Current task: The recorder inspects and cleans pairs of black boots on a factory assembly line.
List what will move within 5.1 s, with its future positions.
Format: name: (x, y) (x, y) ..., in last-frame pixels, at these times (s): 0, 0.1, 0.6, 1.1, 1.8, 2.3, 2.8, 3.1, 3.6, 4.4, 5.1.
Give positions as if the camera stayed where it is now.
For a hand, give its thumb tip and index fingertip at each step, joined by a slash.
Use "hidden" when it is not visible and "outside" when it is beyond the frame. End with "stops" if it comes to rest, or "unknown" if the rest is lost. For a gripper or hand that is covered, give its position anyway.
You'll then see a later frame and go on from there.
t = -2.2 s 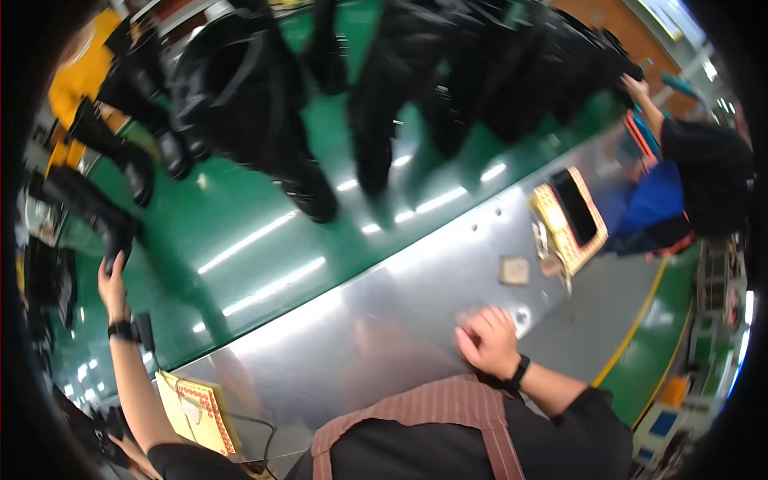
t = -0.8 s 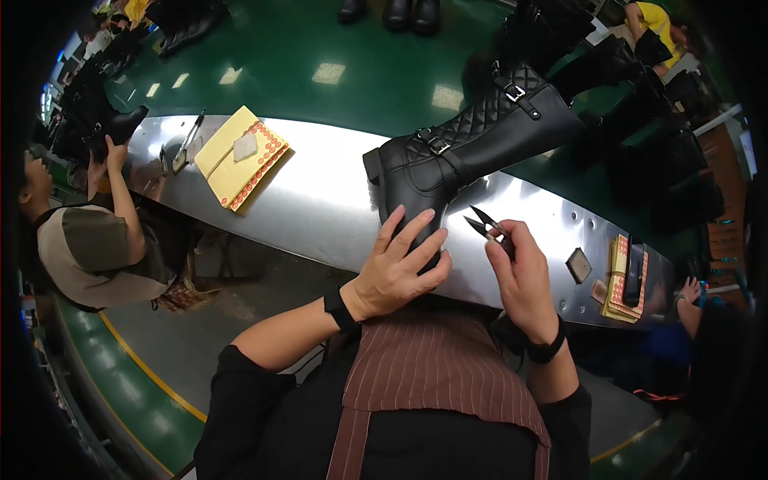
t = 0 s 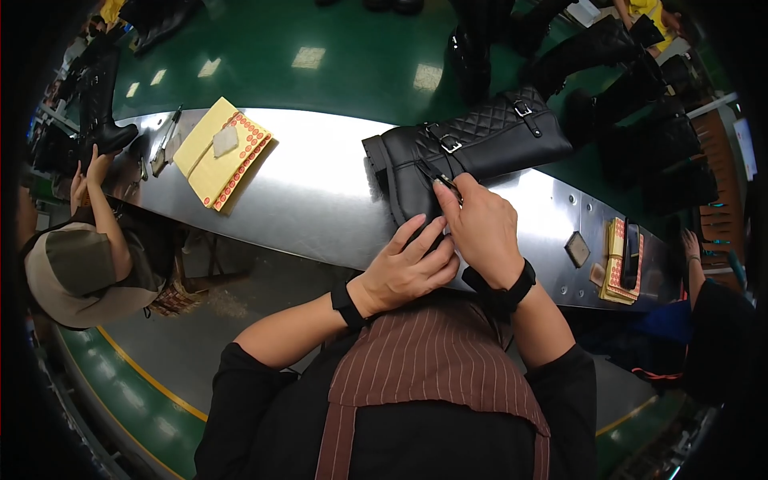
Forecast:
tall black buckled boot: (470, 144) (470, 144) (466, 145) (468, 144) (472, 164) (388, 140) (309, 110) outside outside outside outside
small thread snips: (437, 178) (437, 177) (434, 176) (470, 171) (586, 237) (586, 230) (584, 237) stops
left hand: (444, 266)/(451, 257) (444, 265)/(452, 257) (445, 267)/(452, 258) (443, 264)/(450, 257) (389, 279)/(396, 277) (366, 278)/(342, 266) (353, 259)/(330, 213) (306, 121)/(283, 66) outside (286, 7)/outside (358, 30)/(357, 33)
right hand: (440, 189)/(458, 202) (440, 187)/(458, 201) (433, 184)/(455, 195) (466, 176)/(477, 190) (571, 241)/(577, 246) (589, 235)/(598, 235) (535, 270)/(541, 266) (504, 271)/(510, 275) (497, 270)/(505, 269) (506, 299)/(512, 300) (509, 265)/(513, 269)

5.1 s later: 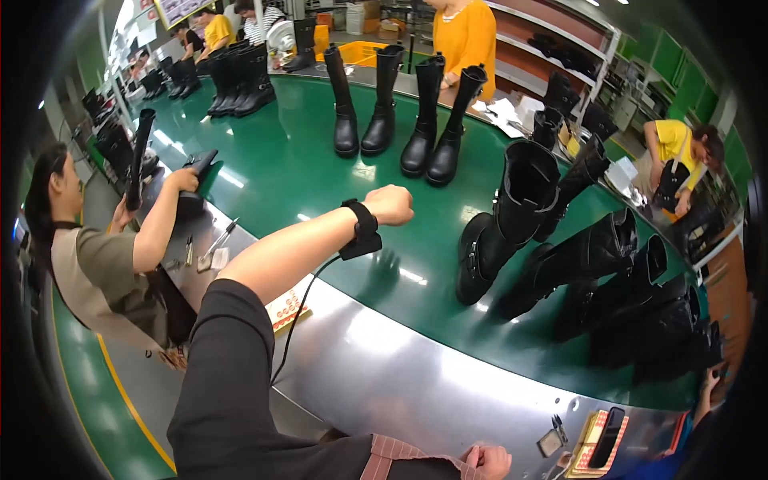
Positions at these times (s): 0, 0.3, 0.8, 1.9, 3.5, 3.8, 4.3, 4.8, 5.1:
tall black buckled boot: (342, 106) (342, 106) (342, 106) (341, 153) (499, 396) (502, 391) (499, 393) (493, 381) (490, 399)
small thread snips: (559, 430) (559, 430) (559, 430) (559, 430) (467, 419) (468, 417) (465, 415) (481, 416) (469, 414)
left hand: (402, 213)/(401, 212) (371, 200)/(366, 200) (359, 166)/(329, 148) (259, 163)/(269, 160) (451, 479)/(462, 475) outside/(463, 475) outside/(462, 476) (460, 478)/(468, 474) outside/(462, 476)
right hand: (476, 448)/(479, 452) (477, 448)/(479, 453) (475, 465)/(480, 465) (469, 444)/(474, 450) (462, 431)/(481, 436) (463, 427)/(482, 433) (461, 425)/(479, 431) (473, 425)/(486, 430) (465, 427)/(484, 430)

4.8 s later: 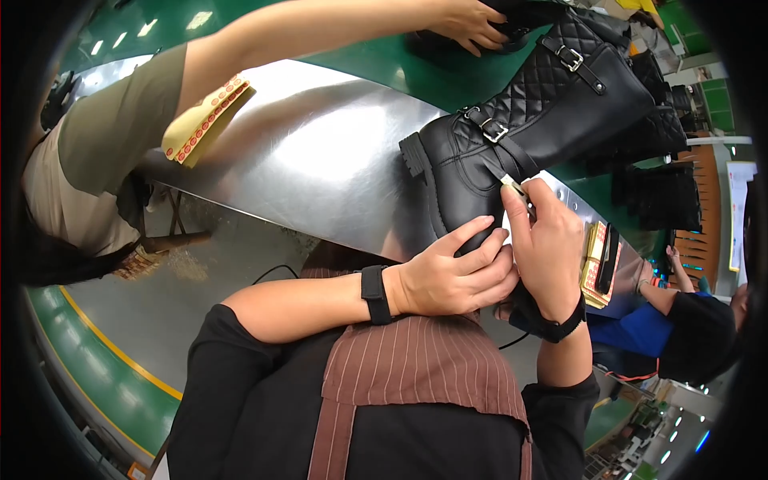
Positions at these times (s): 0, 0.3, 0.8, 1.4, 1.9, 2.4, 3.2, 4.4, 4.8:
tall black buckled boot: (526, 120) (518, 150) (518, 150) (544, 117) (644, 68) (596, 165) hidden (671, 71) (372, 32)
small thread snips: (509, 182) (491, 181) (495, 191) (611, 224) (550, 218) (557, 214) (501, 193) (628, 233) (551, 222)
left hand: (495, 281)/(505, 272) (488, 291)/(496, 278) (483, 287)/(495, 280) (475, 284)/(487, 241) (392, 246)/(400, 189) (439, 287)/(462, 259) unknown
right hand: (505, 191)/(520, 202) (496, 195)/(517, 202) (499, 205)/(517, 215) (603, 240)/(601, 249) (558, 227)/(563, 223) (559, 225)/(560, 216) (491, 191)/(509, 208) (613, 240)/(607, 247) (549, 229)/(563, 218)

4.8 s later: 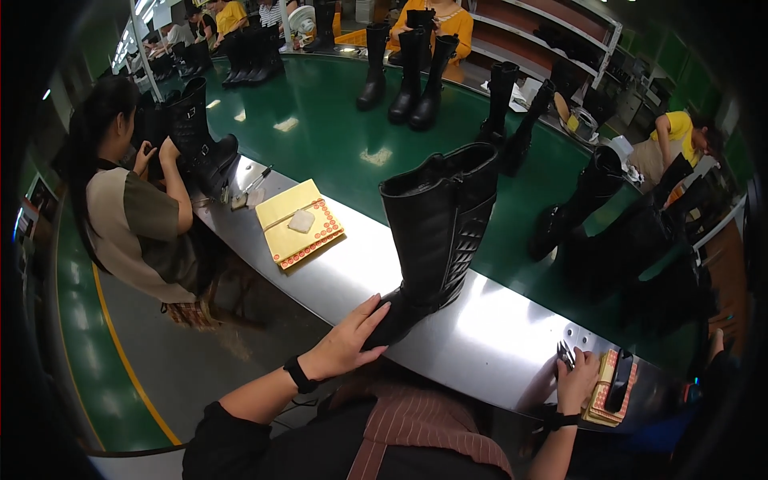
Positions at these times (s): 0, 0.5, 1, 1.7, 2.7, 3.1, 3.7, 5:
tall black buckled boot: (432, 246) (400, 147) (338, 50) (340, 66) stops
left hand: (386, 354)/(390, 305) (373, 277)/(358, 228) (337, 99)/(323, 91) (338, 114)/(332, 96) (450, 283)/(460, 262) (416, 334)/(421, 303) (386, 315)/(386, 284) (370, 289)/(375, 266)
right hand: (565, 363)/(578, 352) (486, 376)/(489, 373) (480, 379)/(484, 377) (478, 407)/(482, 408) (482, 369)/(488, 369) (482, 368)/(487, 369) outside unknown

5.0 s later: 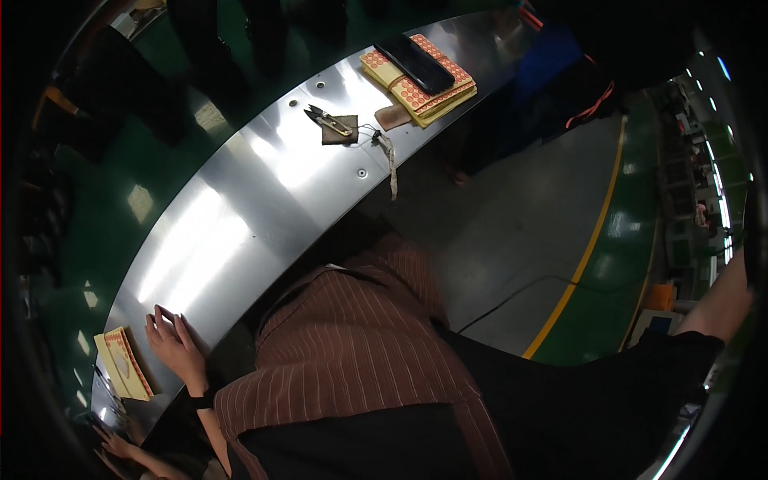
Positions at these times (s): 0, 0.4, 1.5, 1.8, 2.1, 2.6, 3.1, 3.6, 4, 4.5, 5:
tall black buckled boot: (115, 85) (115, 85) (115, 85) (115, 85) (115, 85) (115, 85) (97, 96) (82, 229) (80, 301) (85, 340) (106, 343)
tall black buckled boot: (156, 40) (156, 40) (156, 40) (156, 40) (156, 40) (156, 40) (120, 80) (160, 193) (185, 127) (211, 90) (211, 90)
left hand: (174, 321)/(155, 308) (172, 319)/(154, 307) (103, 338)/(91, 303) (39, 193)/(43, 200) (64, 165)/(65, 172) (190, 74)/(146, 56) (127, 75)/(113, 77) (188, 306)/(126, 251) (144, 330)/(58, 339) (161, 399)/(84, 356) (161, 431)/(146, 416)

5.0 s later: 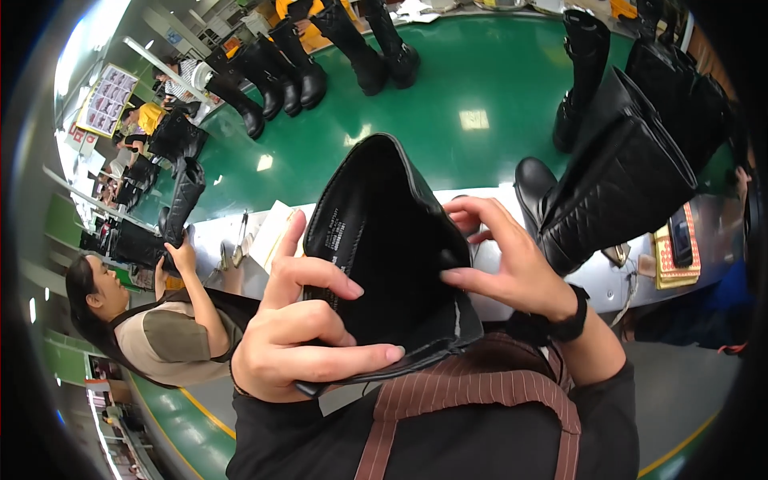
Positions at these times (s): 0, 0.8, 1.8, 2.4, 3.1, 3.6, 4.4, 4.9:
tall black buckled boot: (390, 258) (423, 268) (372, 199) (376, 196) (403, 173) (409, 189) (445, 189) (429, 214)
left hand: (372, 366)/(405, 356) (326, 392)/(353, 395) (440, 279)/(435, 257) (443, 275)/(436, 246) (390, 243)/(352, 188) (418, 240)/(261, 218) (449, 274)/(435, 238) (448, 135)/(428, 101)
right hand: (449, 273)/(455, 210) (462, 223)/(457, 204) (452, 260)/(457, 269) (443, 229)/(436, 247) (435, 210)/(429, 225) (463, 218)/(452, 232) (508, 196)/(509, 240) (514, 192)/(520, 221)

